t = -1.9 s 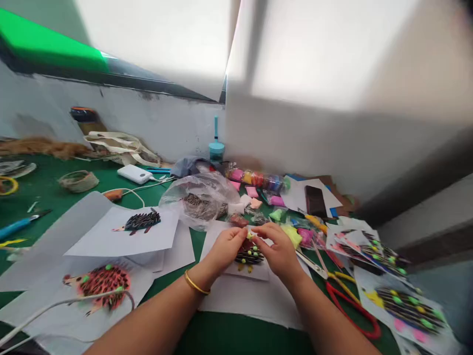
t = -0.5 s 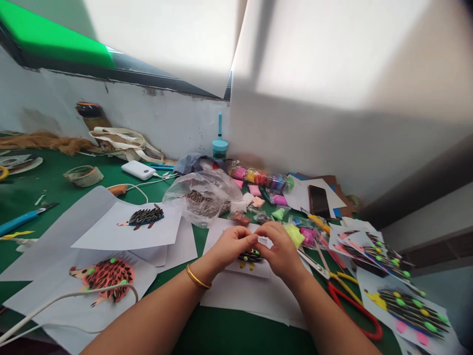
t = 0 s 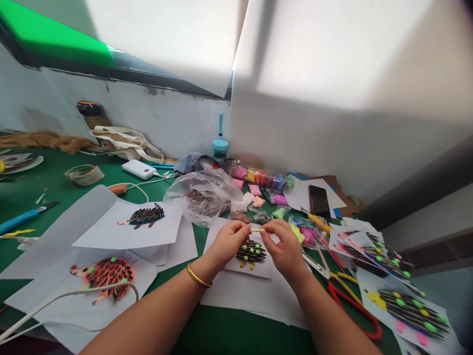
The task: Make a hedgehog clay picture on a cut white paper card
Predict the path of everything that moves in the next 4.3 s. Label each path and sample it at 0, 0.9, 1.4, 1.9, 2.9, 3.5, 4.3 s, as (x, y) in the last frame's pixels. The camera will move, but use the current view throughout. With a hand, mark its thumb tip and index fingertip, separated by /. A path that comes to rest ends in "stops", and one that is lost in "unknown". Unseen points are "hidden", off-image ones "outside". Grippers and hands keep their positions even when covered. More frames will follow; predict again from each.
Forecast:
left hand: (253, 225)/(249, 235) (257, 229)/(253, 239) (257, 229)/(252, 239) (255, 227)/(257, 242) (255, 226)/(251, 237) (253, 225)/(255, 243) (252, 223)/(252, 233)
right hand: (264, 230)/(262, 232) (258, 235)/(252, 225) (258, 235)/(256, 234) (258, 234)/(258, 235) (266, 230)/(259, 224) (255, 236)/(249, 232) (269, 229)/(262, 223)

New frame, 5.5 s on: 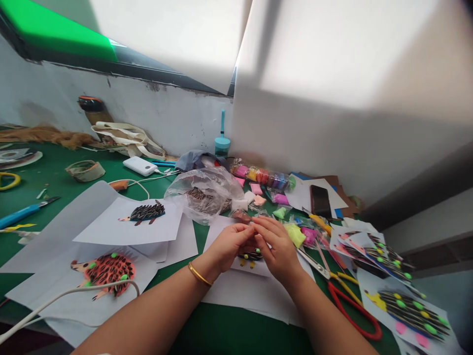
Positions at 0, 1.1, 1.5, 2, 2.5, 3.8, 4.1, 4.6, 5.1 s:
small yellow clay piece: hidden hidden hidden hidden hidden (236, 245) (245, 241) (261, 236) (260, 234)
left hand: (258, 227)/(259, 235) (224, 211)/(259, 216) (215, 207)/(251, 207) (216, 211)/(247, 209) (225, 213)/(255, 215) (223, 213)/(256, 216) (217, 208)/(248, 208) (261, 231)/(261, 236) (261, 231)/(260, 237)
right hand: (258, 237)/(249, 225) (228, 303)/(226, 238) (232, 296)/(230, 234) (225, 306)/(223, 241) (229, 305)/(225, 239) (234, 282)/(229, 235) (238, 258)/(227, 247) (260, 237)/(259, 233) (259, 235)/(256, 231)

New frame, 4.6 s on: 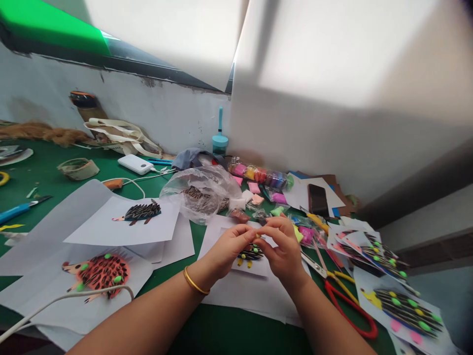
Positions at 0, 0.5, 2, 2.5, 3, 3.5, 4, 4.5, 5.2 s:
left hand: (258, 231)/(258, 236) (258, 231)/(258, 237) (255, 227)/(260, 237) (258, 232)/(264, 223) (229, 215)/(267, 225) (226, 211)/(262, 221) (220, 210)/(255, 214) (212, 208)/(244, 206) (214, 209)/(248, 209)
right hand: (257, 237)/(257, 233) (257, 235)/(254, 231) (258, 234)/(253, 230) (240, 253)/(247, 216) (222, 300)/(226, 236) (228, 284)/(232, 227) (229, 288)/(230, 229) (224, 301)/(221, 240) (230, 292)/(224, 239)

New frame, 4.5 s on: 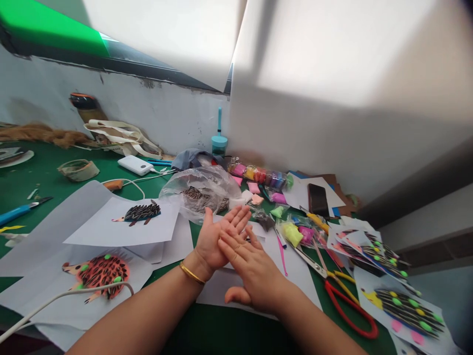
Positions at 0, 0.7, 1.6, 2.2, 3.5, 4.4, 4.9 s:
left hand: (212, 209)/(243, 207) (214, 209)/(248, 209) (215, 208)/(246, 209) (214, 208)/(243, 207) (256, 231)/(257, 237) (252, 225)/(252, 237) (257, 231)/(252, 239)
right hand: (223, 302)/(220, 241) (230, 292)/(224, 239) (225, 290)/(223, 240) (227, 279)/(220, 248) (255, 235)/(252, 230) stops

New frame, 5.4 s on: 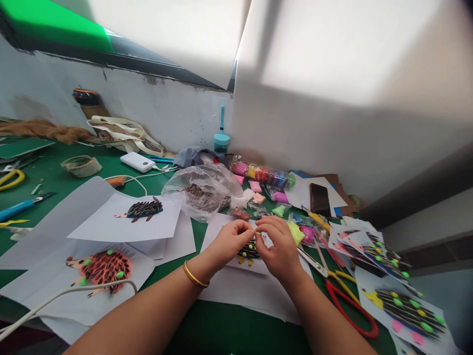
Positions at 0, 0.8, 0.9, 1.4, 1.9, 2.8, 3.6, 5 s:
small yellow clay piece: hidden hidden hidden (253, 233) (244, 235) (229, 239) (245, 242) (235, 250)
small yellow clay ball: hidden hidden hidden hidden (237, 224) hidden (235, 240) (233, 236)
left hand: (259, 231)/(253, 236) (259, 230)/(260, 227) (257, 226)/(258, 224) (249, 223)/(248, 219) (217, 208)/(241, 210) (219, 209)/(247, 211) (229, 211)/(251, 213) (220, 210)/(244, 210)
right hand: (260, 235)/(255, 233) (258, 231)/(254, 228) (260, 231)/(257, 228) (255, 236)/(252, 230) (226, 267)/(221, 239) (230, 271)/(226, 240) (247, 243)/(244, 242) (238, 250)/(234, 250)

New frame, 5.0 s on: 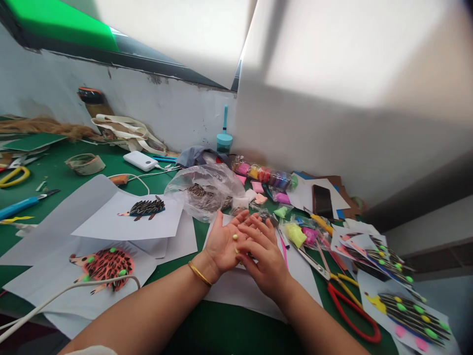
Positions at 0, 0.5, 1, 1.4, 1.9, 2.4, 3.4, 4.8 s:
small yellow clay piece: (237, 250) (240, 245) (242, 240) (243, 236) (236, 239) hidden hidden hidden
small yellow clay ball: (235, 237) (243, 249) (236, 225) (242, 230) (233, 233) (231, 237) hidden (248, 225)
left hand: (222, 210)/(246, 211) (245, 220)/(260, 221) (223, 210)/(247, 210) (230, 212)/(256, 214) (229, 209)/(248, 209) (225, 208)/(246, 207) (260, 230)/(259, 229) (236, 215)/(252, 219)
right hand: (240, 251)/(237, 251) (251, 240)/(242, 236) (228, 274)/(226, 241) (242, 266)/(241, 224) (230, 278)/(227, 238) (235, 264)/(231, 241) (261, 234)/(256, 230) (245, 246)/(238, 243)

